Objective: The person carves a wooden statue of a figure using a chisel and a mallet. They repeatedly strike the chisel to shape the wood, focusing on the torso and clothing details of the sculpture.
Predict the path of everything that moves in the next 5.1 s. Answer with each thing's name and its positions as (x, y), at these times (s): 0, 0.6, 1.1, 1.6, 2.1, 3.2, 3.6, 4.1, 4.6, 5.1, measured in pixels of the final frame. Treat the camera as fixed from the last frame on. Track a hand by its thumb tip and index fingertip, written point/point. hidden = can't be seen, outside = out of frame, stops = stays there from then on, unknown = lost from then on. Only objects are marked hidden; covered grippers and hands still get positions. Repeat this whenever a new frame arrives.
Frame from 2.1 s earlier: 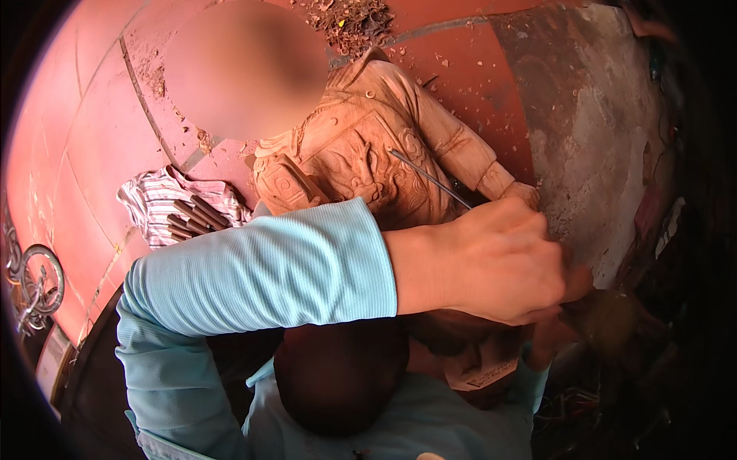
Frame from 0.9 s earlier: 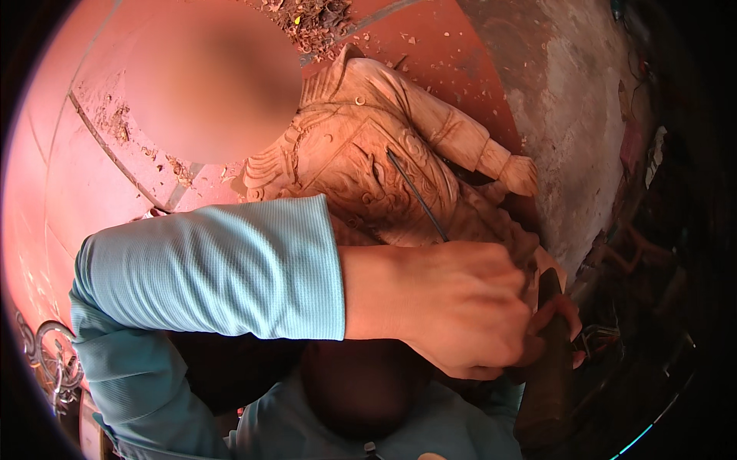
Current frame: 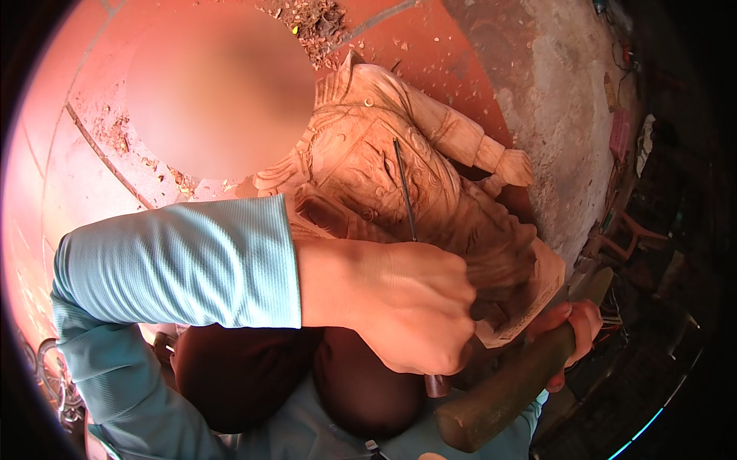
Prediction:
thin metal chisel with wooden handle: (412, 230) (464, 230) (482, 141) (480, 138) (471, 117) (486, 159) (475, 177) (461, 194) (437, 210) (420, 213)
olive-green club mallet: (518, 382) (562, 360) (636, 179) (638, 185) (629, 153) (625, 229) (618, 258) (604, 316) (572, 359) (541, 392)
left hand: (428, 353)/(421, 332) (516, 326)/(525, 315) (596, 195)/(601, 165) (607, 185)/(607, 149) (601, 129)/(594, 99) (583, 211)/(594, 185) (562, 244)/(578, 219) (558, 278)/(564, 260) (499, 319)/(496, 306) (447, 348)/(433, 336)
right hand: (571, 310)/(564, 397) (572, 284)/(588, 289) (587, 194)/(605, 178) (588, 193)/(606, 177) (592, 174)/(607, 166) (576, 229)/(593, 221) (575, 245)/(608, 233) (566, 259)/(620, 275) (577, 279)/(608, 339) (596, 309)/(593, 410)

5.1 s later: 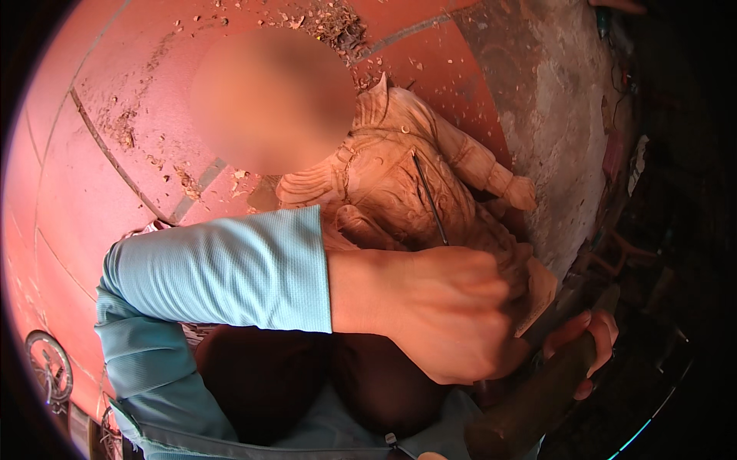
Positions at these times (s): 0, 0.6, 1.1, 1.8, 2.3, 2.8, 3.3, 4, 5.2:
thin metal chisel with wooden handle: (443, 236) (416, 237) (499, 191) (498, 170) (498, 152) (494, 150) (490, 165) (477, 207) (424, 231)
olive-green club mallet: (544, 391) (520, 394) (634, 234) (620, 203) (621, 205) (619, 195) (619, 214) (601, 297) (540, 363)
left hand: (464, 355)/(455, 344) (403, 353)/(399, 341) (578, 260)/(586, 237) (596, 219)/(593, 191) (602, 174)/(604, 143) (598, 166)/(595, 140) (590, 205)/(601, 171) (548, 277)/(550, 262) (450, 354)/(450, 330)
right hand: (588, 319)/(591, 401) (565, 313)/(575, 335) (579, 241)/(598, 228) (576, 216)/(590, 204) (580, 211)/(593, 203) (579, 203)/(591, 195) (575, 220)/(588, 215) (580, 270)/(587, 251) (577, 287)/(589, 298)

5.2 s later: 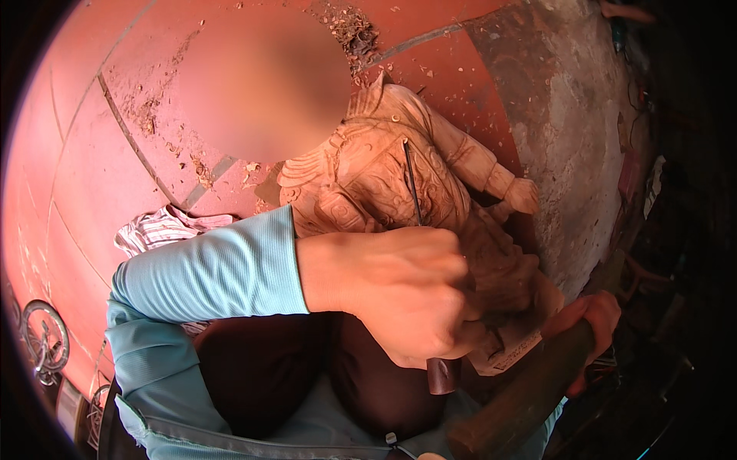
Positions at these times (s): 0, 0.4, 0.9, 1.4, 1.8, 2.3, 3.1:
thin metal chisel with wooden handle: (418, 217) (431, 224) (500, 164) (502, 162) (500, 145) (491, 166) (467, 203)
olive-green club mallet: (536, 379) (518, 365) (631, 210) (632, 212) (621, 195) (627, 232) (589, 354)
left hand: (433, 352)/(436, 325) (421, 343)/(413, 327) (585, 208)/(602, 194) (593, 197)/(611, 180) (591, 165)/(608, 144) (583, 209)/(612, 183) (540, 303)/(539, 289)
right hand: (582, 299)/(595, 309) (573, 291)/(583, 300) (587, 224)/(601, 217) (587, 221)/(599, 216) (589, 211)/(601, 208) (586, 234)/(600, 227) (578, 275)/(602, 281)

